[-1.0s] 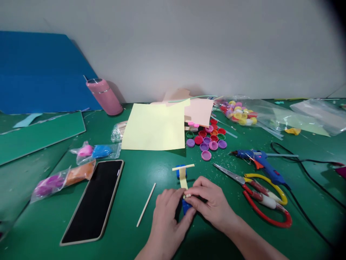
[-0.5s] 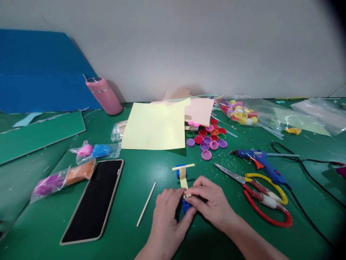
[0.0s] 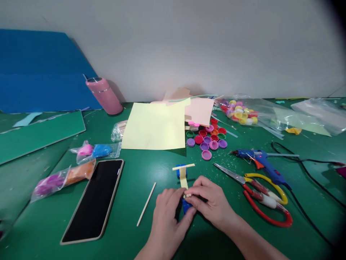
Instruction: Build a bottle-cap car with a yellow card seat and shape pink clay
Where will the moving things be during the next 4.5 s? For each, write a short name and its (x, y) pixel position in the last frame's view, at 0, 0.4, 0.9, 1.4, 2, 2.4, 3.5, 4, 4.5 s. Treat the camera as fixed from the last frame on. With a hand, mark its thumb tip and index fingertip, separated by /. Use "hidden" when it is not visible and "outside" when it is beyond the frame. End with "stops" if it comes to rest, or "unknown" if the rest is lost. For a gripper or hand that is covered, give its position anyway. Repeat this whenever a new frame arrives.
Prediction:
blue hot glue gun: (259, 160) (259, 160) (259, 160) (259, 160) (260, 158) (269, 146) stops
right hand: (188, 199)/(183, 195) (189, 199)/(183, 195) (189, 199)/(183, 195) (201, 194)/(196, 181) (269, 172)/(269, 165) (277, 157)/(277, 152) (239, 197)/(231, 185) (195, 202)/(190, 194) (194, 201)/(188, 198)

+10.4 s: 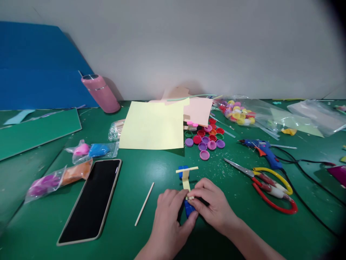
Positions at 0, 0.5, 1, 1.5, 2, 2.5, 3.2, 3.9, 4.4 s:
left hand: (192, 208)/(191, 195) (193, 208)/(191, 195) (194, 210)/(192, 195) (193, 211)/(192, 197) (194, 211)/(192, 199) (188, 217)/(189, 199) (147, 216)/(143, 205) (145, 208)/(143, 211) (146, 202)/(142, 208)
right hand: (191, 200)/(187, 198) (191, 200)/(187, 199) (192, 202)/(186, 198) (206, 200)/(197, 192) (207, 211)/(199, 199) (192, 216)/(193, 189) (210, 202)/(203, 183) (207, 200)/(205, 174) (226, 178)/(221, 169)

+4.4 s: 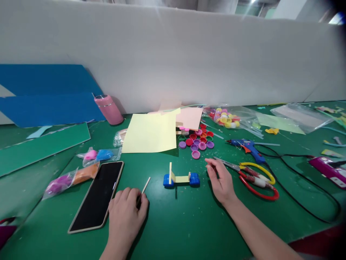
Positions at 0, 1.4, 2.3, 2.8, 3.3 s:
bag of orange clay: (86, 173) (86, 173) (87, 171) (142, 161) (145, 167)
left hand: (145, 194)/(141, 200) (141, 194)/(140, 199) (81, 173)/(81, 171) (142, 167)/(139, 159) (148, 172)/(143, 164)

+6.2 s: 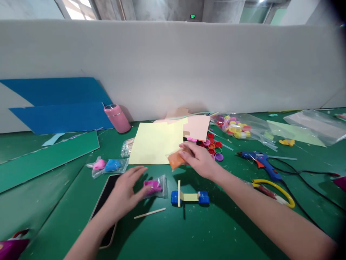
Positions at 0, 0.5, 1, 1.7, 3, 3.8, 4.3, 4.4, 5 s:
bag of orange clay: (178, 158) (165, 156) stops
bag of purple clay: (154, 187) (153, 171) stops
bag of blue clay: (114, 165) (115, 166) (105, 159) (164, 174) (206, 239) (206, 237) (206, 241) (206, 242) (150, 188)
bag of pink clay: (98, 165) (101, 166) (121, 161) (151, 154) (150, 149) stops
left hand: (147, 184)/(146, 169) (115, 166)/(112, 160) (112, 162)/(103, 166) (163, 176)/(163, 172) (218, 257)/(206, 242) (212, 237)/(211, 242) (209, 231)/(209, 247) (206, 231)/(207, 248) (153, 185)/(153, 191)
right hand: (182, 152)/(179, 149) (178, 157)/(174, 146) (213, 162)/(209, 152) (218, 178)/(214, 168) (208, 238)/(206, 242) (229, 215)/(225, 233) (226, 228)/(228, 246) (224, 228)/(227, 247) (228, 205)/(221, 213)

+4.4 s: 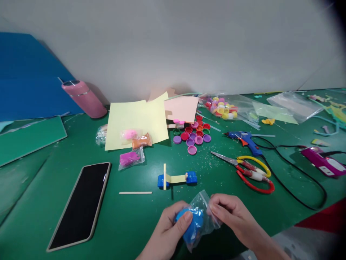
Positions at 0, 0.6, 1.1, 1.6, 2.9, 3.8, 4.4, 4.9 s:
bag of blue clay: (192, 222) (127, 177) (133, 156) stops
bag of pink clay: (130, 135) (130, 135) (131, 134) (124, 155) (209, 232) (192, 224) (187, 223) (187, 223)
left hand: (192, 211)/(193, 226) (132, 173)/(134, 180) (131, 138)/(132, 133) (118, 159)/(122, 163) (203, 220)/(201, 234) (203, 218)/(203, 227) (202, 216)/(195, 230) (204, 217)/(193, 232)
right hand: (210, 205)/(212, 222) (214, 184)/(207, 192) (209, 180)/(205, 183) (209, 181)/(204, 183) (214, 215)/(214, 225) (209, 217)/(207, 226) (205, 217)/(204, 232) (205, 220)/(204, 233)

